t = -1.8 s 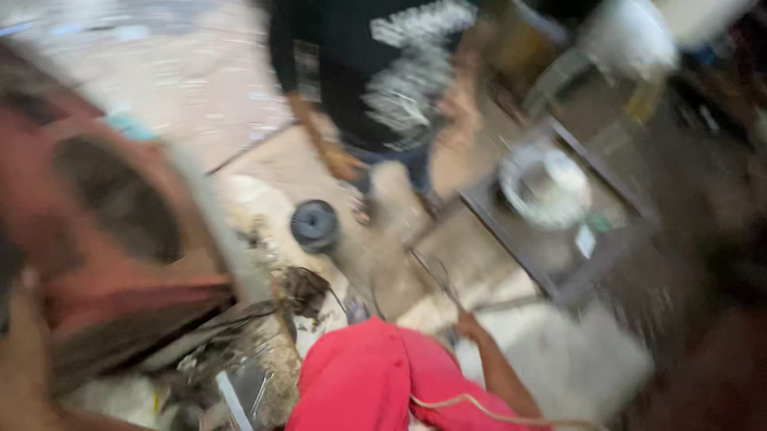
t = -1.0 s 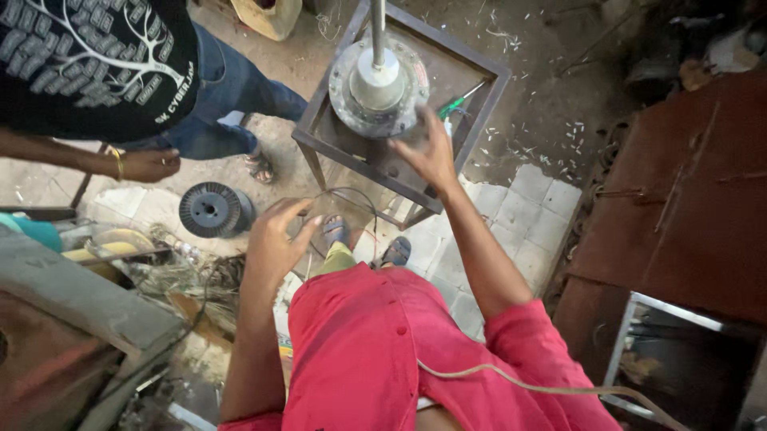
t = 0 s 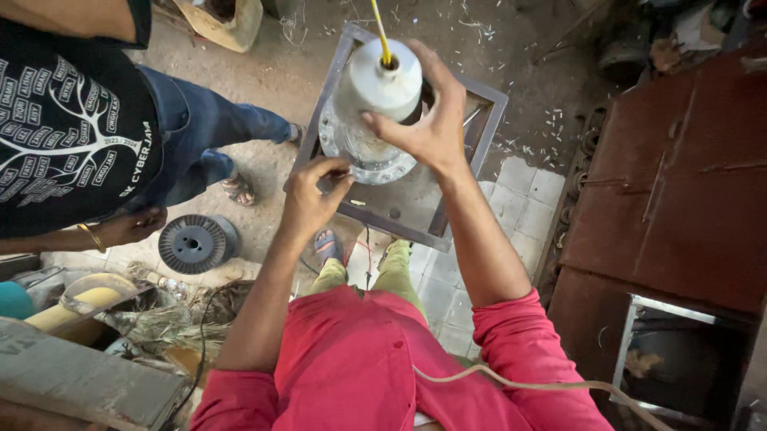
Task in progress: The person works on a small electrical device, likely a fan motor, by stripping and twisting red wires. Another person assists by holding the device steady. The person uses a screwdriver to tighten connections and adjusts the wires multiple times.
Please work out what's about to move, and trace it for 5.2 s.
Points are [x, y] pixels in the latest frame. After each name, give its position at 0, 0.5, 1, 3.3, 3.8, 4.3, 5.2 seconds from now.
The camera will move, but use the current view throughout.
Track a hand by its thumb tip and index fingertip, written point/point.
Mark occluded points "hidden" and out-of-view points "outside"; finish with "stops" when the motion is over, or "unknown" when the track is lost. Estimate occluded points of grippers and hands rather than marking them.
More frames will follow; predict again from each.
white fan canopy cup: [383, 81] [395, 75] [405, 92] [405, 92] [405, 92] [405, 92] [438, 105]
black cable with red leads: [367, 237] [375, 232] [388, 222] hidden [392, 209] [417, 216] [424, 236]
right hand: [370, 116]/[404, 40] [383, 118]/[424, 30] [431, 150]/[440, 139] unknown

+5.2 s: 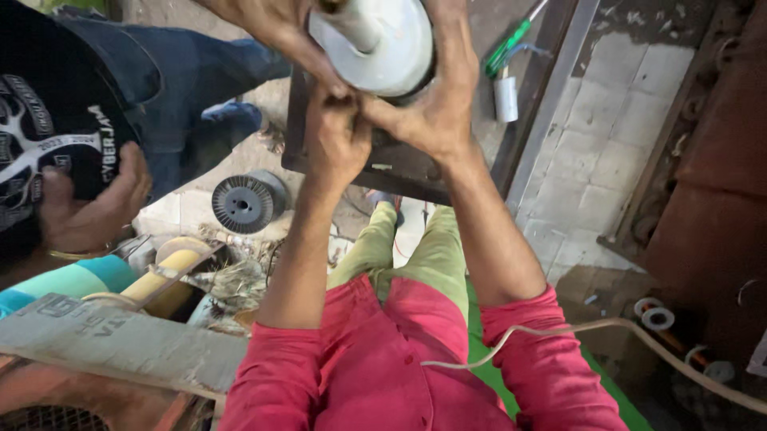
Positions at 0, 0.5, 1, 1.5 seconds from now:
white fan canopy cup: [379, 46] [257, 63] stops
black cable with red leads: [424, 213] [411, 227] [426, 221] [362, 212]
left hand: [363, 106]/[362, 99] [317, 118]/[319, 112] [308, 100]/[312, 99] [315, 92]/[312, 95]
right hand: [354, 86]/outside [396, 78]/[415, 34] [325, 96]/[317, 76] [359, 84]/[344, 69]

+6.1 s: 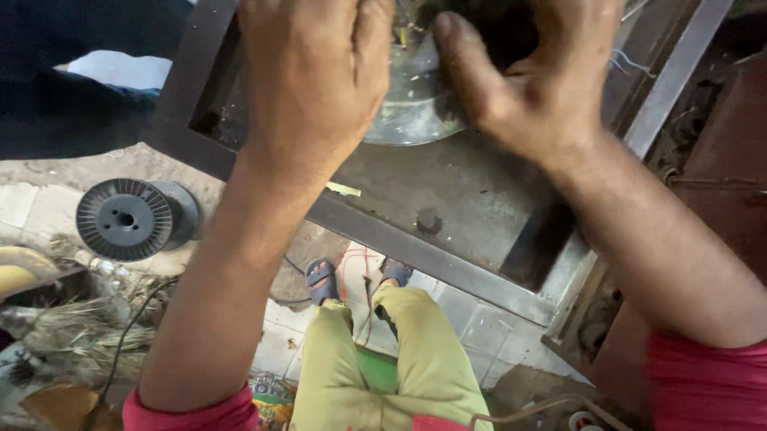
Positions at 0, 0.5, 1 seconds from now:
right hand: [470, 39]/outside [569, 67]/[582, 42] [515, 204]/[499, 175]

